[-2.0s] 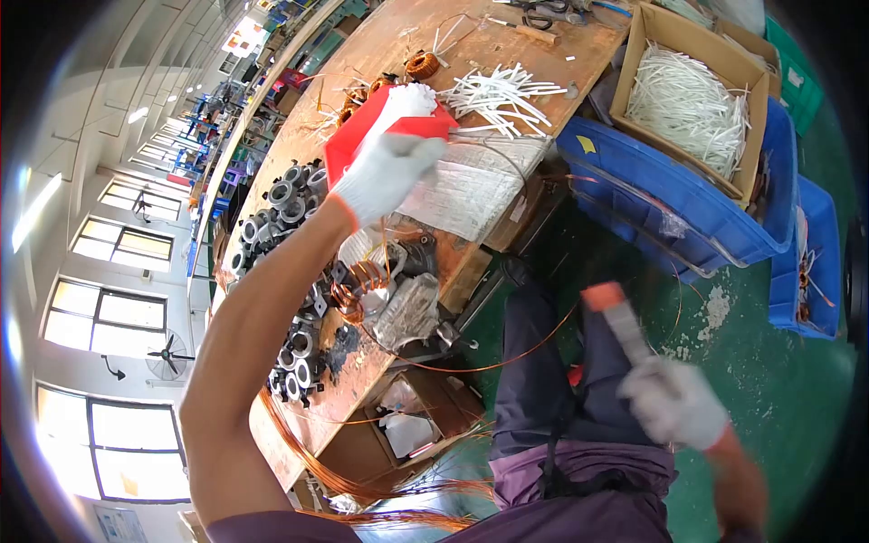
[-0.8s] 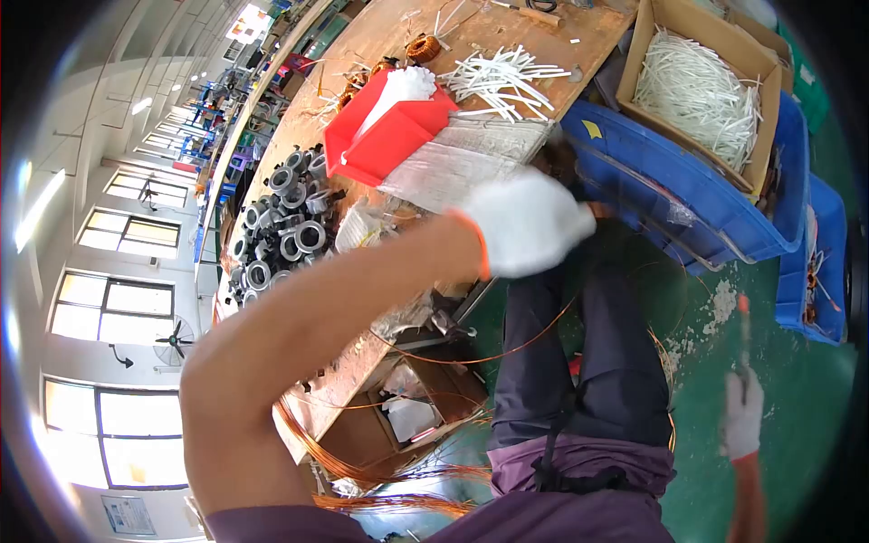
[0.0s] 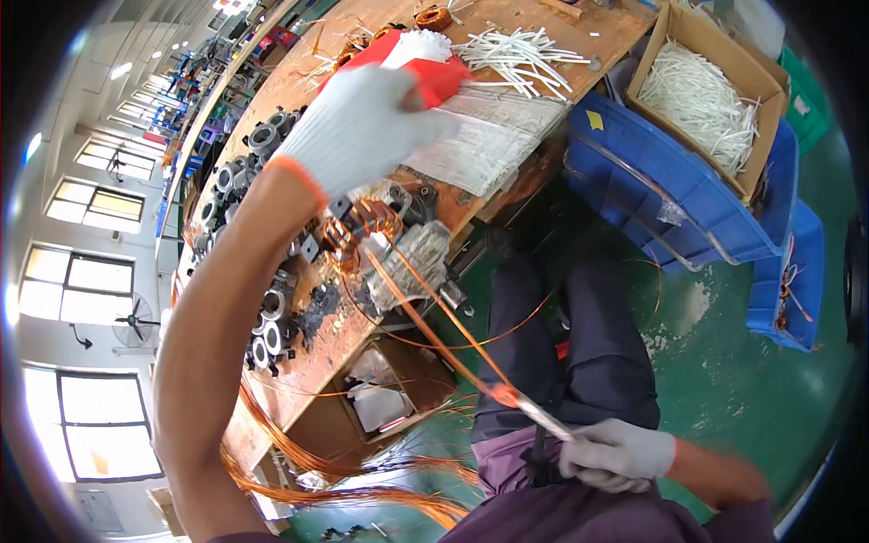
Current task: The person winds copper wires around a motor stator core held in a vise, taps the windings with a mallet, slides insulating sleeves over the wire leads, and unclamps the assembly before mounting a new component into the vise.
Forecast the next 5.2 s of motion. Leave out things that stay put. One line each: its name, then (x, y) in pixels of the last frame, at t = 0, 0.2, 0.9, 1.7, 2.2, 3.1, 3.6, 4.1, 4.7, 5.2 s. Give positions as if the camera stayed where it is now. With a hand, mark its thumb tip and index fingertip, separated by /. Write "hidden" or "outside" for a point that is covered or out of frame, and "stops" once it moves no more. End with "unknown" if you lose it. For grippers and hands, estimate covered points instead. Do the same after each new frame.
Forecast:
metal hook tool with orange tip: (557, 428) (675, 437) (378, 378) (484, 288) (496, 246) (437, 414) (471, 344) (384, 375) (375, 297) (450, 186)
long copper wire: (455, 361) (534, 320) (547, 223) (559, 180) (520, 166) (465, 334) (506, 443) (523, 457) (473, 340) (532, 145)
metal vise handle: (460, 301) (460, 301) (460, 301) (460, 296) (449, 301) (485, 266) (428, 326) (465, 293) (471, 280) (476, 272)
left hand: (441, 118)/(395, 130) (458, 210)/(444, 124) (452, 222)/(402, 217) (429, 216)/(400, 219) (429, 222)/(397, 225) (358, 248)/(335, 224) (355, 245)/(333, 224) (356, 251)/(342, 225) (355, 253)/(340, 225) (297, 238)/(328, 218)
right hand: (569, 448)/(570, 465) (680, 447)/(687, 450) (381, 388)/(393, 385) (460, 306)/(454, 319) (486, 248)/(496, 242) (429, 383)/(412, 369) (432, 366)/(434, 398) (399, 373)/(395, 348) (411, 282)/(370, 261) (423, 204)/(434, 210)

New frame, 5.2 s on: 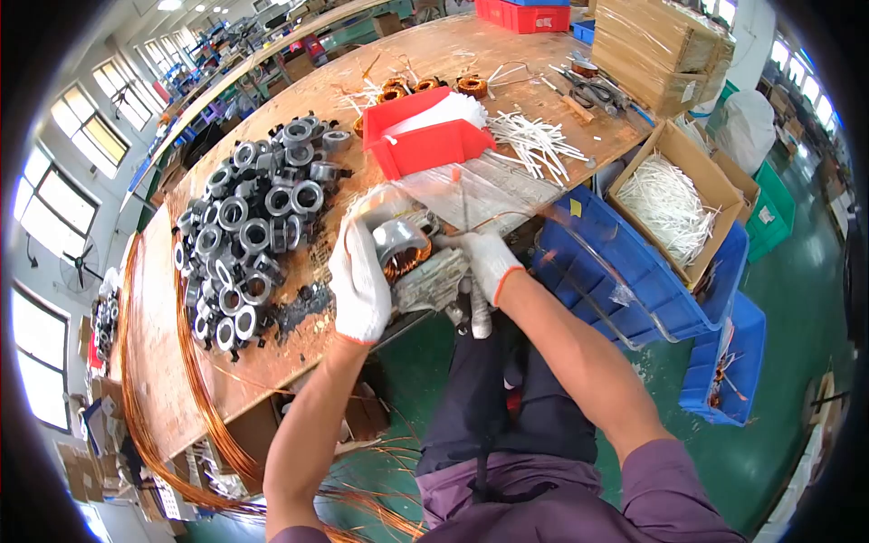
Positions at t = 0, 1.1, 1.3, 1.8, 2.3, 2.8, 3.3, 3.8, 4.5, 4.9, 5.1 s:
metal hook tool with orange tip: (466, 228) (461, 312) (583, 437) (598, 348) (553, 340) (503, 384) (441, 289) outside (444, 315) (457, 393) (462, 421)
long copper wire: (543, 212) (384, 209) (444, 337) (436, 306) (441, 322) (443, 121) (460, 155) (468, 497) (308, 382) (464, 438) (266, 266)
left hand: (350, 223)/(372, 219) (345, 95)/(358, 114) (319, 105)/(337, 117) (364, 259)/(375, 238) (371, 272)/(373, 243) (305, 157)/(330, 205) (377, 128)/(381, 153) (446, 351)/(436, 317) (340, 116)/(356, 148) (417, 251)/(424, 258) (304, 112)/(335, 158)
right hand: (441, 236)/(446, 244) (488, 360)/(482, 322) (580, 457)/(588, 437) (586, 369)/(589, 368) (493, 357)/(487, 363) (503, 429)/(521, 377) (462, 340)/(463, 311) outside (472, 360)/(461, 324) outside (497, 460)/(469, 427)

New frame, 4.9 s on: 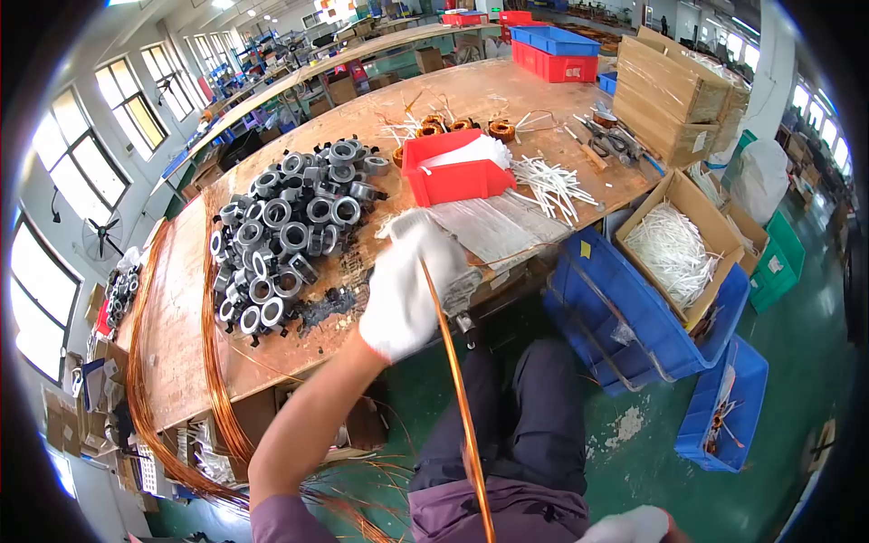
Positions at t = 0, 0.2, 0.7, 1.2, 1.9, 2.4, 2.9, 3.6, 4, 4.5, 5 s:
metal hook tool with orange tip: (461, 385) (461, 409) (521, 472) (433, 294) (487, 395) (539, 505) (497, 408) (581, 500) (427, 298) (564, 468) (445, 348)
long copper wire: (462, 394) (318, 249) (269, 381) (260, 261) (475, 50) (500, 149) (519, 276) (519, 380) (417, 108) (542, 367) (414, 158)
left hand: (443, 250)/(447, 259) (365, 136)/(384, 177) (346, 174)/(380, 192) (382, 159)/(418, 172) (411, 124)/(418, 165) (440, 199)/(403, 165) (444, 143)/(440, 170) (479, 314)/(484, 290) (407, 144)/(411, 178) (498, 343)/(494, 322) (410, 181)/(411, 200)
right hand: outside (487, 442)/(466, 414) (542, 492)/(525, 469) (444, 308)/(437, 288) (513, 415)/(491, 393) (569, 514)/(541, 496) (523, 429)/(506, 404) (607, 496)/(565, 495) (452, 314)/(432, 302) (583, 479)/(562, 465) (490, 348)/(458, 336)

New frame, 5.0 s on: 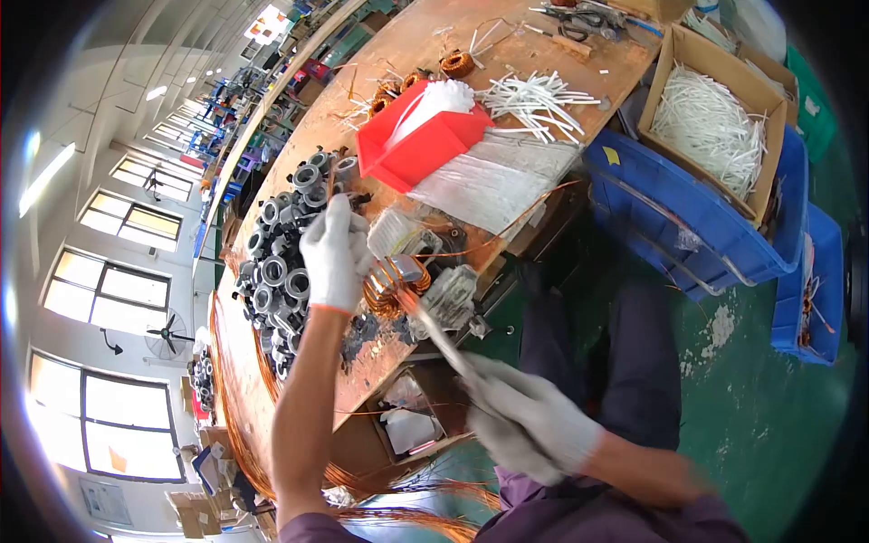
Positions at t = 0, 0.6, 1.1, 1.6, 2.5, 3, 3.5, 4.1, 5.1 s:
metal hook tool with orange tip: (462, 367) (413, 326) (572, 408) (501, 399) (475, 180) stops
long copper wire: (334, 176) (335, 134) (633, 288) (434, 334) (505, 321) (505, 321) (454, 318) (510, 327) (539, 331)
white insulating sleeve: hidden hidden hidden hidden hidden (491, 178) (570, 369) (634, 397) (672, 390)
left hand: (343, 203)/(358, 221) (347, 173)/(364, 209) (536, 269)/(526, 263) (396, 271)/(396, 240) (422, 295)/(413, 258) (427, 288)/(412, 257) (544, 378)/(546, 369) (623, 397)/(621, 395) (631, 392)/(631, 388)
right hand: (486, 386)/(458, 365) (429, 334)/(404, 325) (604, 419)/(563, 409) (552, 410)/(506, 403) (512, 133)/(507, 129) (492, 181)/(488, 185) (563, 384)/(576, 377) (639, 405)/(641, 403) (674, 405)/(681, 383)

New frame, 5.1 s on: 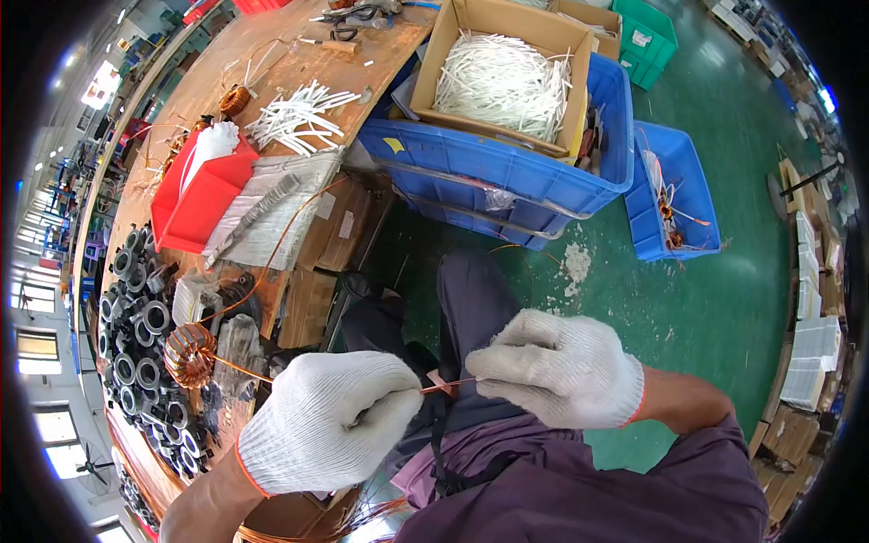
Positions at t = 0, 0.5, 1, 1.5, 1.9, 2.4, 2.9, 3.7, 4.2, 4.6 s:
long copper wire: (258, 376) (255, 376) (252, 375) (247, 376) (341, 384) (338, 368) (344, 365) (315, 382) (331, 367) (301, 369)
white insulating sleeve: (468, 380) (458, 379) (448, 377) (437, 375) (402, 371) (383, 367) (366, 363) hidden hidden (339, 365)
left hand: (407, 400)/(410, 395) (405, 405)/(405, 397) (403, 399)/(403, 388) (402, 393)/(400, 384) (346, 399)/(349, 340) (319, 380)/(320, 375) (331, 376)/(329, 370) (306, 396)/(305, 386) (310, 380)/(308, 372) (274, 378)/(281, 365)
right hand: (483, 393)/(473, 371) (465, 401)/(451, 377) (453, 397)/(445, 374) (447, 395)/(412, 335) (415, 388)/(369, 306) (375, 379)/(367, 361) (390, 374)/(372, 352) (341, 381)/(323, 344) (361, 380)/(372, 367) (336, 382)/(355, 371)

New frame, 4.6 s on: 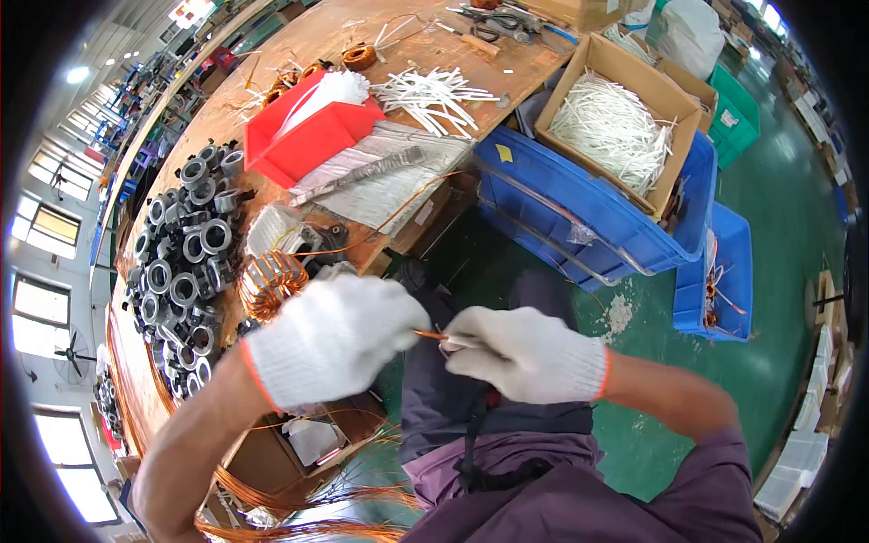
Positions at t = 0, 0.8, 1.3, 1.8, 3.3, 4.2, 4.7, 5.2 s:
ring core with copper windings: (273, 285) (273, 285) (273, 285) (278, 271) (479, 400) (238, 286) (280, 269) (282, 272)
long copper wire: (428, 334) (291, 288) (298, 274) (378, 142) (439, 318) (245, 276) (342, 218) (352, 210)
white insulating sleeve: (459, 341) (319, 296) (317, 263) (321, 219) (462, 355) hidden hidden hidden
metal vise handle: hidden hidden hidden (378, 338) (374, 332) (374, 332) (378, 336) (311, 369)
left hand: (388, 336)/(401, 325) (268, 226)/(278, 241) (282, 260)/(278, 255) (299, 264)/(270, 261) (491, 400)/(489, 375) (257, 324)/(232, 264) (284, 302)/(266, 257) (276, 309)/(255, 264)
right hand: (457, 356)/(467, 350) (350, 308)/(351, 305) (344, 263)/(344, 254) (377, 317)/(385, 332) (495, 383)/(491, 364) (272, 303)/(235, 265) (396, 348)/(385, 337) (338, 376)/(297, 363)

